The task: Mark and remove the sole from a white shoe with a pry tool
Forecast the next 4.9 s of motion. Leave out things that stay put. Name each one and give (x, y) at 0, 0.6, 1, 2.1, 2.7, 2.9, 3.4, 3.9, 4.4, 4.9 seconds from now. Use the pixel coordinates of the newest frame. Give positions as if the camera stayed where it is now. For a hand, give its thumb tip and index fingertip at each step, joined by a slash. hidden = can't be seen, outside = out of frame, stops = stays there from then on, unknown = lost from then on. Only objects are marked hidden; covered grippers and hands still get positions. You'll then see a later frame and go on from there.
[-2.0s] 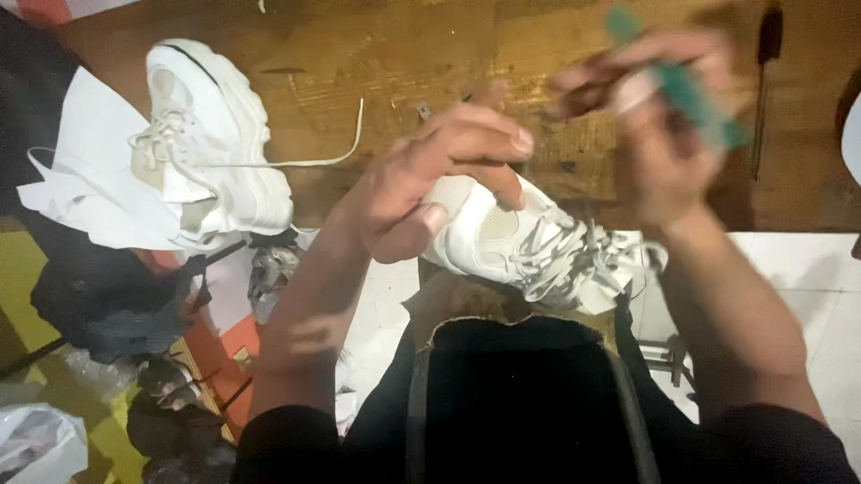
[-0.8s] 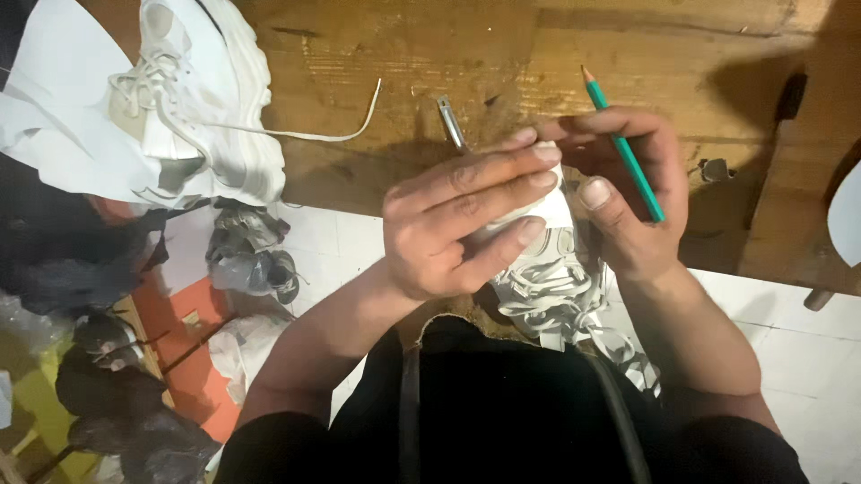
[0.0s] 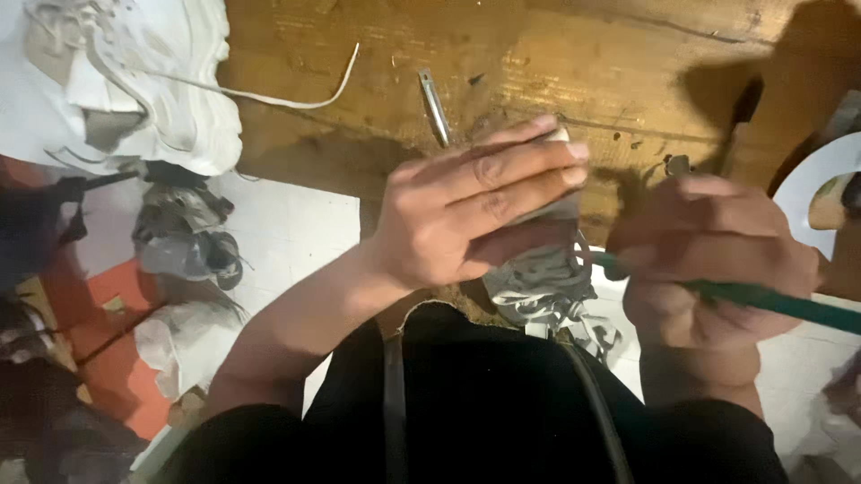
white chunky sneaker: (541, 258) (534, 258) (536, 257) (558, 249) (570, 254) (568, 246) (580, 242) (596, 244) (583, 232) (572, 235)
green pencil: (733, 290) (685, 234) (690, 223) (716, 190) (723, 174) (745, 161) (731, 147) (708, 131) (646, 131) (634, 132)
left hand: (566, 220)/(567, 173) (580, 212)/(590, 157) (589, 210)/(593, 157) (585, 206)/(590, 157) (578, 222)/(590, 159) (572, 218)/(573, 161) (570, 217)/(574, 167) (581, 215)/(586, 169) (565, 204)/(573, 131) (546, 183)/(556, 119)
right hand: (660, 241)/(656, 247) (588, 224)/(572, 201) (606, 204)/(601, 203) (631, 182)/(611, 165) (626, 189)/(600, 195) (654, 162)/(623, 169) (658, 152)/(625, 161) (653, 142)/(633, 140) (610, 186)/(603, 94) (576, 179)/(588, 102)

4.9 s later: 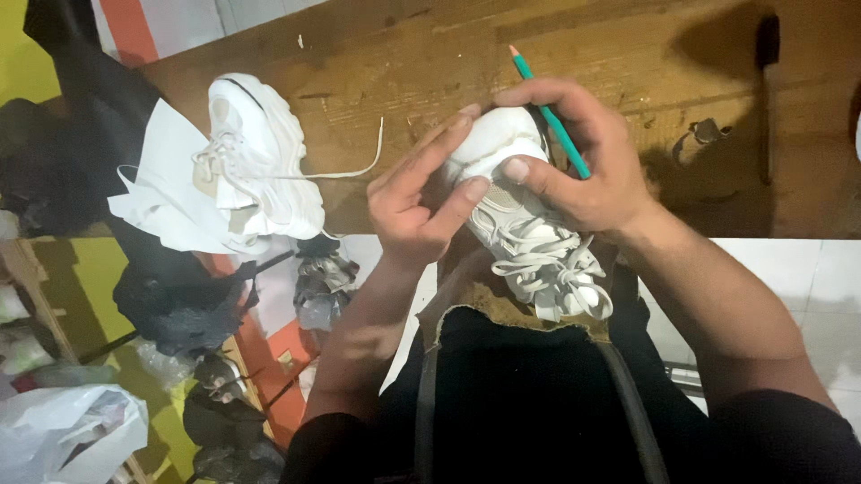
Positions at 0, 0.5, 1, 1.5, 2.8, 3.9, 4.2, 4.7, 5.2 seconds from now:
white chunky sneaker: (522, 215) (517, 214) (519, 186) (384, 194) (360, 201) (389, 263) (394, 261) (419, 219) (413, 223)
green pencil: (550, 113) (544, 113) (558, 79) (430, 168) (395, 177) (417, 195) (423, 200) (582, 272) (504, 381)
left hand: (484, 176)/(464, 124) (470, 162)/(454, 119) (455, 177)/(469, 139) (323, 184)/(354, 156) (328, 143)/(350, 99) (328, 310)/(342, 251) (343, 321)/(352, 270) (342, 324)/(335, 265) (371, 349)/(349, 295)
right hand: (508, 167)/(504, 101) (502, 153)/(504, 99) (538, 119)/(529, 54) (381, 213)/(427, 112) (367, 188)/(384, 117) (399, 264)/(397, 186) (403, 273)/(381, 194) (558, 264)/(561, 237) (465, 356)/(468, 342)

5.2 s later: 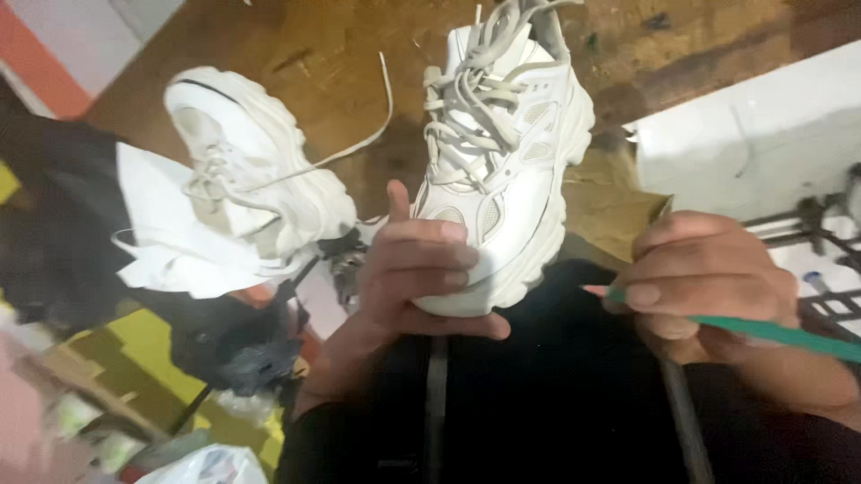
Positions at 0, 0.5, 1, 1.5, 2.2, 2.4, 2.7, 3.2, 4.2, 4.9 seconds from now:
white chunky sneaker: (495, 161) (494, 184) (492, 185) (494, 185) (491, 184) (487, 187) (483, 186) (479, 186) stops
green pencil: (727, 323) (624, 334) (591, 315) (613, 294) (622, 276) (620, 260) (632, 243) (632, 191) (634, 188) (627, 212)
left hand: (501, 339)/(450, 285) (506, 340)/(464, 297) (507, 343)/(465, 294) (503, 345)/(461, 296) (497, 345)/(465, 303) (494, 344)/(454, 301) (492, 355)/(449, 311) (463, 344)/(425, 312) (473, 350)/(427, 309) (476, 351)/(423, 311)
right hand: (646, 307)/(638, 287) (565, 327)/(547, 310) (535, 315)/(521, 299) (544, 294)/(533, 285) (561, 277)/(549, 272) (559, 266)/(548, 263) (577, 244)/(563, 243) (578, 214)/(574, 218) (578, 191)/(559, 191) (575, 221)/(554, 222)

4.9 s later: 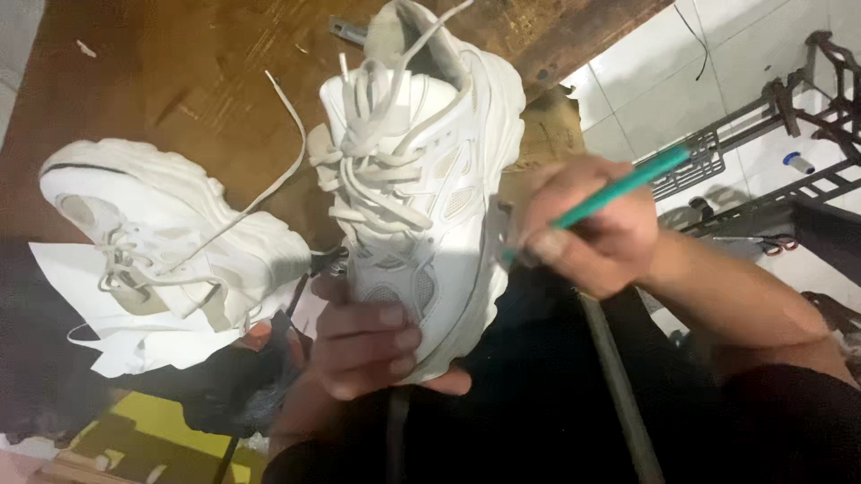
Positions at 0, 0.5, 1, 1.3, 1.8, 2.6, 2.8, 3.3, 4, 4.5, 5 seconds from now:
white chunky sneaker: (420, 199) (420, 199) (420, 198) (329, 198) (311, 123) (326, 105) (319, 99) outside outside outside (434, 5)
green pencil: (595, 204) (574, 153) (609, 81) (443, 41) outside outside (538, 69) outside outside outside outside
left hand: (472, 382)/(397, 368) (467, 391)/(395, 376) (440, 363)/(409, 314) (307, 357)/(143, 254) (139, 305)/(16, 140) (122, 258)/outside (108, 138)/(91, 28) outside (173, 45)/outside (376, 29)/outside (373, 162)/(307, 95)
right hand: (537, 233)/(515, 232) (527, 189)/(511, 191) (564, 129)/(575, 17) (429, 197)/(345, 72) (415, 51)/outside (447, 60)/outside (478, 180)/(470, 79) outside outside outside outside

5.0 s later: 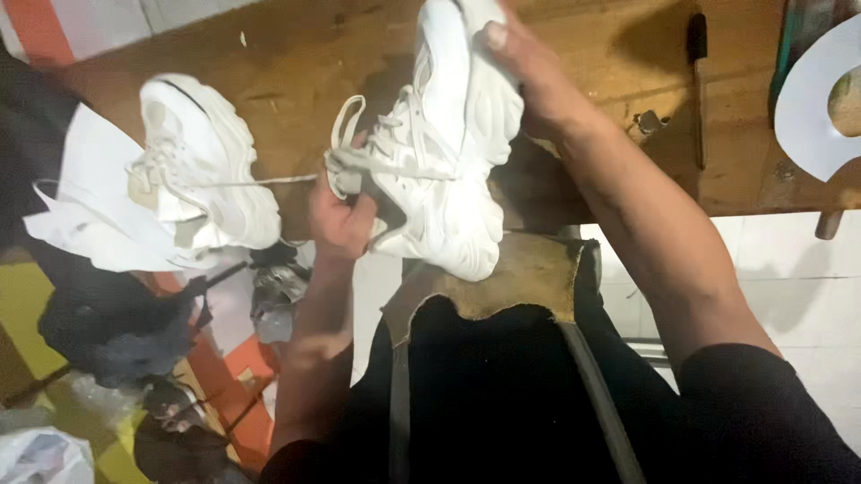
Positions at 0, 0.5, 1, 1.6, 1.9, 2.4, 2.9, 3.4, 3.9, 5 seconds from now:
white chunky sneaker: (444, 145) (454, 158) (456, 172) (445, 210) (491, 229) (481, 211) (469, 192) (461, 208) (446, 202) (457, 205)
left hand: (367, 196)/(356, 142) (350, 210)/(347, 206) (353, 233)/(342, 220) (345, 254)/(370, 233) (387, 258)/(398, 255) (402, 250)/(401, 242) (421, 223)/(419, 217) (402, 236)/(428, 222) (398, 229)/(404, 221) (370, 250)/(401, 219)
right hand: (485, 43)/(460, 3) (539, 57)/(504, 12) (554, 129)/outside (536, 274)/(546, 217) (648, 284)/(640, 229) (604, 244)/(638, 234) (606, 217)/(580, 173) (509, 177)/(481, 157) (466, 167)/(501, 168) (503, 286)/(514, 199)

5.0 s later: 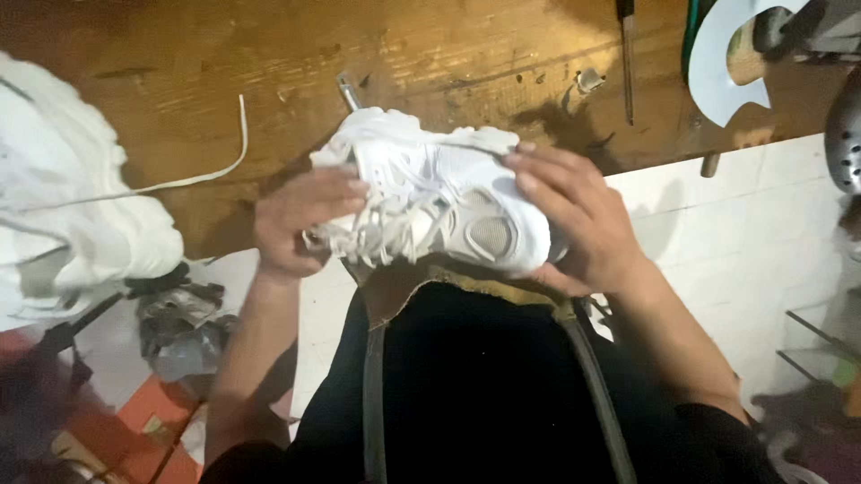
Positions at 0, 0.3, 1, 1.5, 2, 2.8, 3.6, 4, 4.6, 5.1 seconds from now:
white chunky sneaker: (437, 195) (417, 196) (441, 193) (438, 157) (477, 246) (573, 342) (726, 404) (732, 408) (776, 455) (776, 475)
left hand: (336, 264)/(364, 219) (368, 270)/(361, 184) (388, 218)/(387, 122) (363, 188)/(376, 102) (415, 246)/(409, 235) (570, 335)/(536, 299) (746, 408)/(701, 406) (751, 409)/(709, 416) (745, 457)/(713, 417) (698, 458)/(698, 425)
right hand: (506, 279)/(513, 182) (467, 261)/(480, 155) (488, 256)/(516, 171) (531, 205)/(533, 124) (620, 212)/(585, 177) (694, 342)/(652, 301) (818, 389)/(773, 354) (821, 390)/(776, 351) outside/(845, 410) outside

